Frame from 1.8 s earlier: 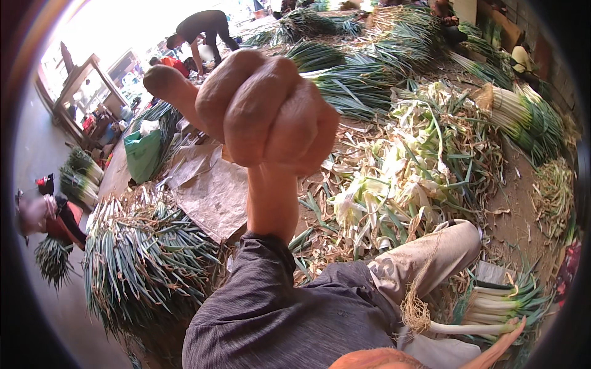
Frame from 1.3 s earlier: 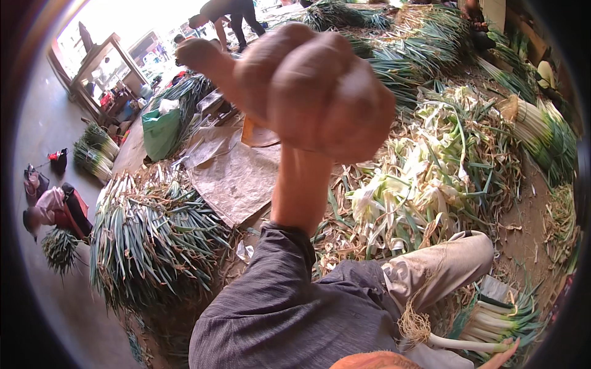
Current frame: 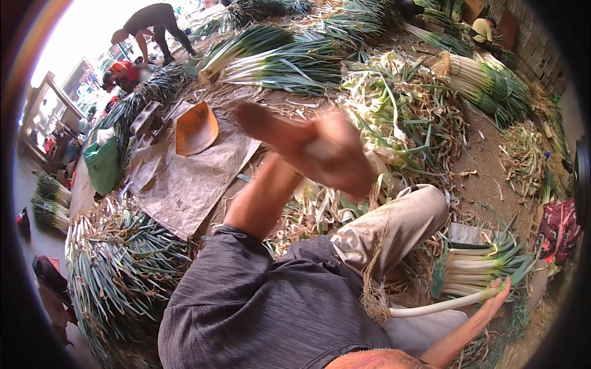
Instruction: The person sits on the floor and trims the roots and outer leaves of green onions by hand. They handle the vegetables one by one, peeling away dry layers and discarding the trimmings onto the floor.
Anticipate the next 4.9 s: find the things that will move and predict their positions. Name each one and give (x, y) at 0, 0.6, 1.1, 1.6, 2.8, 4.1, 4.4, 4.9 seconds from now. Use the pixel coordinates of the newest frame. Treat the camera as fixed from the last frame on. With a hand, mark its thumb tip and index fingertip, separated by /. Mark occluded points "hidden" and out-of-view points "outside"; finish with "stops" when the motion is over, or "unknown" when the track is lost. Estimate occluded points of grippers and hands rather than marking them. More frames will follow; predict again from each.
green onion: (464, 301) (463, 298) (469, 299) (468, 298) (468, 290) (454, 295) (455, 299) (448, 302)
left hand: (243, 132)/(312, 168) (152, 126)/(246, 138) (86, 95)/(131, 159) (399, 219)/(377, 223) (128, 79)/(105, 80) (105, 77)/(103, 87) (336, 180)/(321, 194) (378, 219)/(369, 222)
right hand: (510, 273)/(502, 283) (507, 273)/(499, 283) (500, 280)/(504, 277) (500, 282)/(502, 276) (498, 271)/(506, 261) (491, 271)/(501, 260) (497, 273)/(496, 271) (507, 271)/(501, 277)

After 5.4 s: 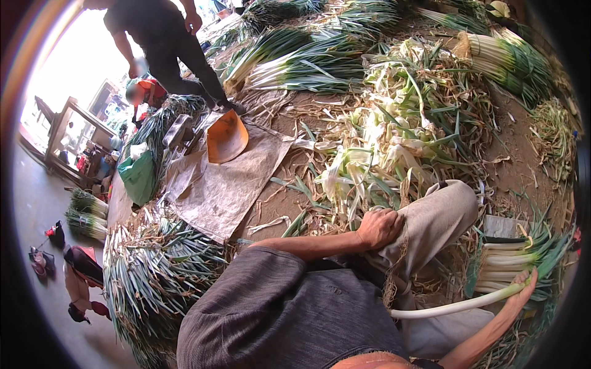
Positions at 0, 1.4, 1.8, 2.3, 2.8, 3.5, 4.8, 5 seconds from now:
green onion: (478, 302) (476, 302) (475, 301) (476, 300) (476, 302) (478, 302) (489, 293) (505, 299)
left hand: (401, 219)/(392, 223) (401, 217)/(392, 221) (401, 217)/(391, 222) (399, 218)/(391, 222) (400, 219)/(392, 223) (399, 218)/(392, 222) (458, 275)/(448, 267) (446, 286)/(440, 282)
right hand: (536, 267)/(530, 273) (538, 266)/(528, 280) (537, 267)/(527, 280) (536, 268)/(529, 275) (536, 268)/(530, 266) (535, 268)/(529, 266) (544, 281)/(539, 275) (543, 304)/(541, 296)

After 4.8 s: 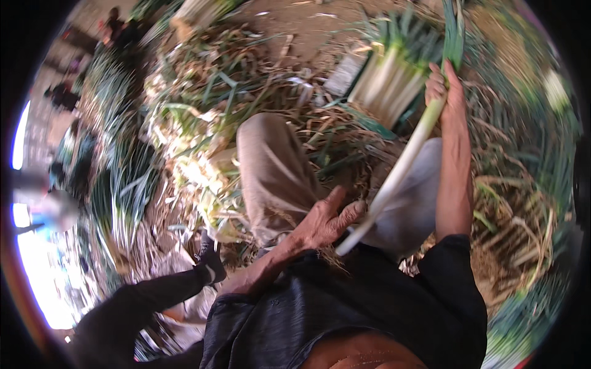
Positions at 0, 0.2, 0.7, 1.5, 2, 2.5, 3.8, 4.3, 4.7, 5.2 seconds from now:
green onion: (416, 143) (433, 135) (426, 63) hidden hidden hidden hidden hidden hidden hidden
left hand: (358, 209)/(348, 206) (368, 217)/(363, 215) (390, 111)/(385, 98) (372, 102)/(368, 100) (351, 177)/(352, 174) (352, 173)/(356, 171) (360, 182)/(369, 179) (357, 191)/(363, 187) (353, 187)/(358, 179) (345, 185)/(348, 175)
right hand: (444, 60)/(433, 65) (473, 71)/(461, 69) (476, 68)/(465, 62) (409, 213)/(405, 215) (405, 238)/(418, 244) (383, 297)/(395, 300) (379, 295)/(384, 300) (377, 291)/(378, 293) (409, 256)/(409, 256) (430, 195)/(437, 190)

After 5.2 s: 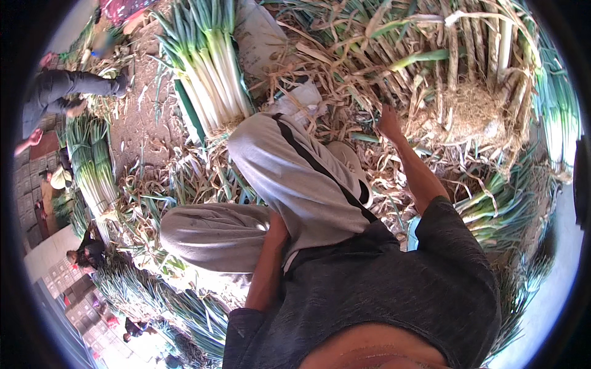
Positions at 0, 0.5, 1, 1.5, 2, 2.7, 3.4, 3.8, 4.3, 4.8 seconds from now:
green onion: (377, 92) (364, 110) (382, 132) (372, 163) (233, 358) (107, 279) (127, 202) (175, 160) (204, 146) (221, 149)
left hand: (294, 209)/(291, 196) (319, 218)/(316, 205) (324, 238)/(315, 234) (335, 168)/(359, 180) outside/(253, 324) (170, 314)/(162, 287) (130, 225)/(137, 211) (190, 183)/(172, 180) (214, 233)/(209, 227) (244, 293)/(238, 292)
right hand: (382, 116)/(383, 105) (394, 150)/(399, 146) (409, 168)/(405, 179) (380, 231)/(381, 224) (227, 367)/(222, 344) (27, 162)/(66, 127) (72, 158)/(85, 139) (148, 110)/(164, 96) (210, 20)/(190, 38) (177, 6)/(156, 44)

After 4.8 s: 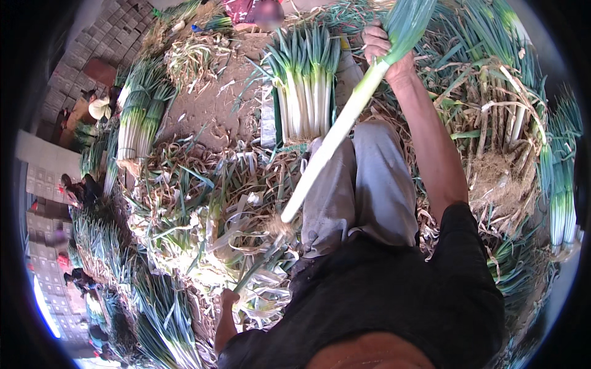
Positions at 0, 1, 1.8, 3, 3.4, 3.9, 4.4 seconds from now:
green onion: (360, 100) (316, 148) (316, 151) (344, 127) (322, 124) (326, 123) (336, 124)
left hand: (233, 294)/(225, 291) (322, 134)/(315, 114) (296, 125)/(302, 129) (232, 222)/(218, 211) (323, 130)/(318, 113) (320, 131)/(317, 132) (273, 224)/(267, 224)
right hand: (389, 25)/(376, 30) (329, 77)/(314, 83) (326, 91)/(319, 99) (351, 70)/(351, 64) (346, 61)/(324, 67) (337, 77)/(321, 79) (357, 66)/(347, 71)

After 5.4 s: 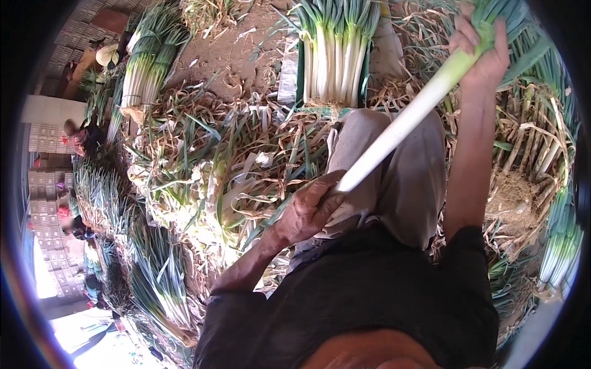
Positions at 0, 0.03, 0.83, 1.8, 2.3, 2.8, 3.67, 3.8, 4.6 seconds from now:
green onion: (434, 92) (434, 87) (340, 45) hidden hidden hidden hidden hidden hidden
green onion: hidden hidden hidden (444, 117) (457, 115) (396, 142) (354, 97) (346, 107) (356, 109)
left hand: (343, 200)/(343, 176) (344, 198)/(342, 171) (339, 93)/(332, 84) (303, 229)/(299, 224) (293, 186)/(292, 181) (406, 114)/(408, 134) (332, 146)/(318, 122) (346, 126)/(322, 100) (350, 116)/(325, 97)
right hand: (509, 24)/(470, 3) (505, 18)/(468, 1) (416, 239)/(417, 241) (437, 154)/(445, 161) (468, 152)/(454, 153) (342, 230)/(332, 225) (385, 39)/(352, 44) (388, 51)/(346, 56) (388, 63)/(376, 64)

